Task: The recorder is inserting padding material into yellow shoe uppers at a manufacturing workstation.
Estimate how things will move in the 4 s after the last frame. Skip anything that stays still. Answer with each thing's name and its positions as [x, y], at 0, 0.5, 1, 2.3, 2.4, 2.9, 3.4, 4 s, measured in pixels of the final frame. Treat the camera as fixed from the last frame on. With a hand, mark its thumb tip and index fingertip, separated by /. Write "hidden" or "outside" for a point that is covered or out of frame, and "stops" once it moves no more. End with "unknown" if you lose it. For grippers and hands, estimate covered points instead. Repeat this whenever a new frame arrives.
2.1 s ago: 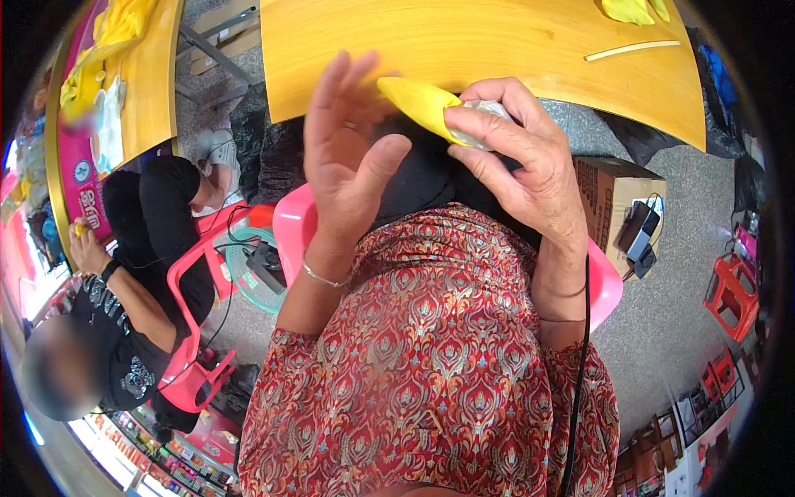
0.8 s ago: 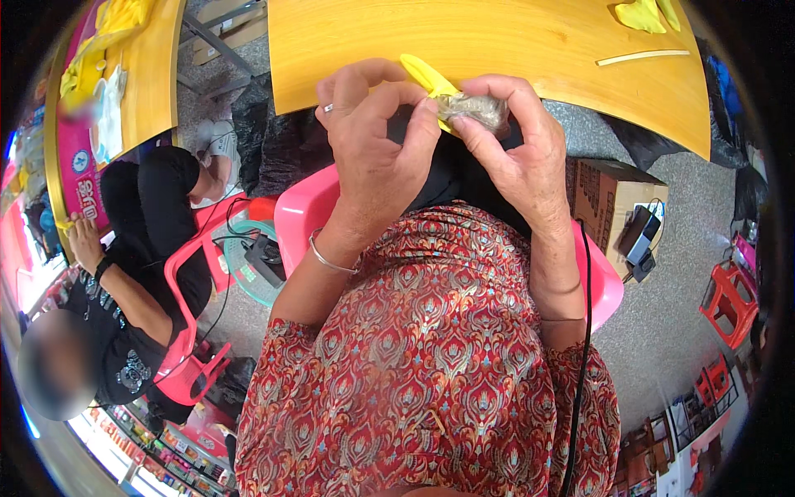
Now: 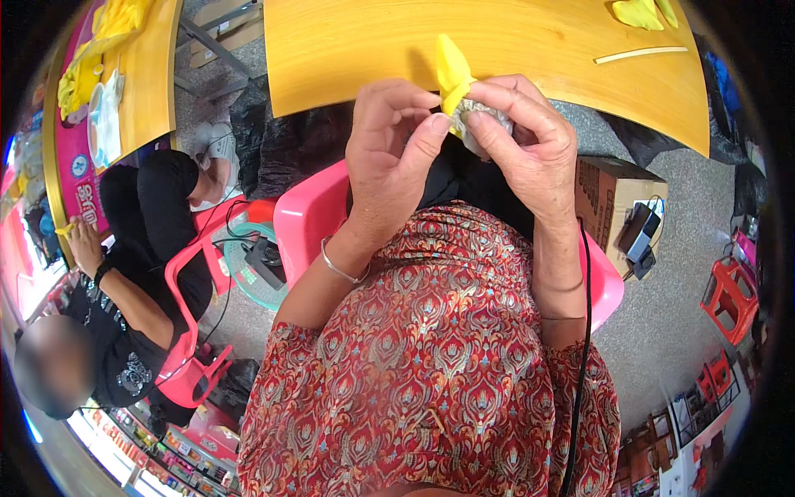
yellow shoe upper: [453, 75] [462, 72] [492, 86] [427, 101] [425, 102] [403, 110] [379, 110] [384, 132]
grey padding piece: [482, 123] [487, 119] [514, 126] [470, 143] [472, 144] [453, 158] [411, 155] [415, 158]
left hand: [447, 121]/[433, 107] [445, 117]/[442, 110] [485, 135]/[476, 111] [445, 131]/[447, 83] [439, 123]/[443, 76] [424, 139]/[428, 70] [373, 104]/[415, 71] [381, 128]/[408, 101]
right hand: [472, 122]/[468, 92] [468, 114]/[478, 87] [497, 97]/[501, 82] [467, 134]/[463, 103] [468, 128]/[475, 111] [461, 161]/[438, 132] [424, 171]/[401, 135] [416, 164]/[401, 121]

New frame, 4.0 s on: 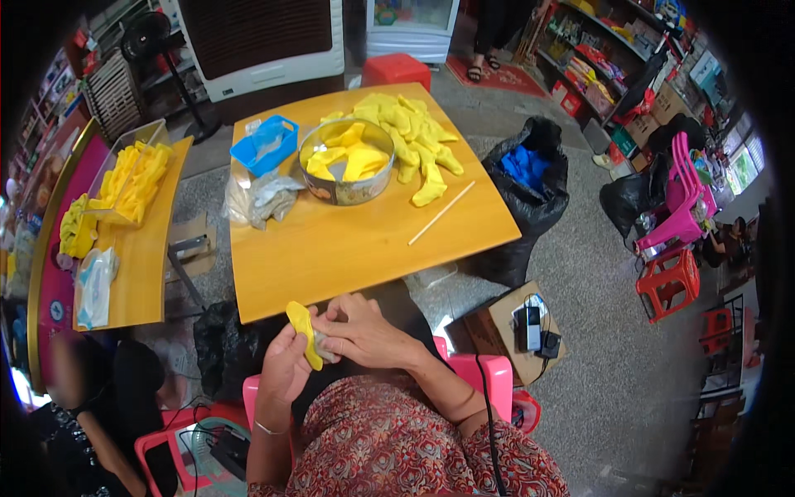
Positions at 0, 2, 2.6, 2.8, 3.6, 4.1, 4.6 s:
yellow shoe upper: [303, 333] [326, 305] [320, 312] [323, 313] [318, 319] stops
grey padding piece: [325, 347] [324, 330] [308, 334] [309, 331] [306, 333] [304, 340] [316, 341]
left hand: [301, 331]/[314, 312] [324, 325]/[320, 315] [314, 322]/[305, 320] [316, 320]/[309, 317] [318, 327]/[308, 314] [316, 335]/[303, 322] [307, 336]/[301, 317]
right hand: [327, 349]/[312, 324] [340, 320]/[326, 314] [331, 327]/[327, 319] [332, 326]/[329, 320] [330, 328]/[329, 326] [326, 332]/[321, 325] [326, 326]/[323, 313]

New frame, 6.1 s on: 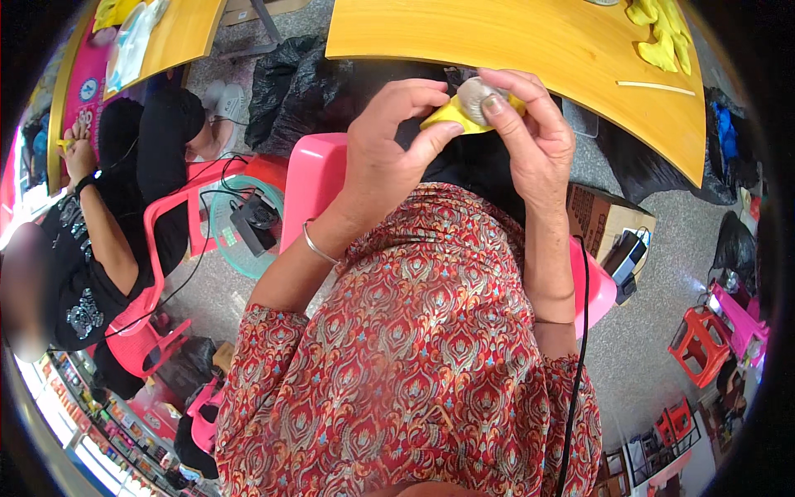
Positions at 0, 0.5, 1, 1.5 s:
grey padding piece: [478, 99] [475, 104] [495, 119] [488, 132]
left hand: [448, 122]/[439, 104] [442, 118]/[438, 109] [448, 118]/[444, 110] [448, 130]/[452, 122]
right hand: [490, 104]/[483, 77] [467, 129]/[479, 100] [499, 134]/[494, 104] [495, 147]/[480, 125]

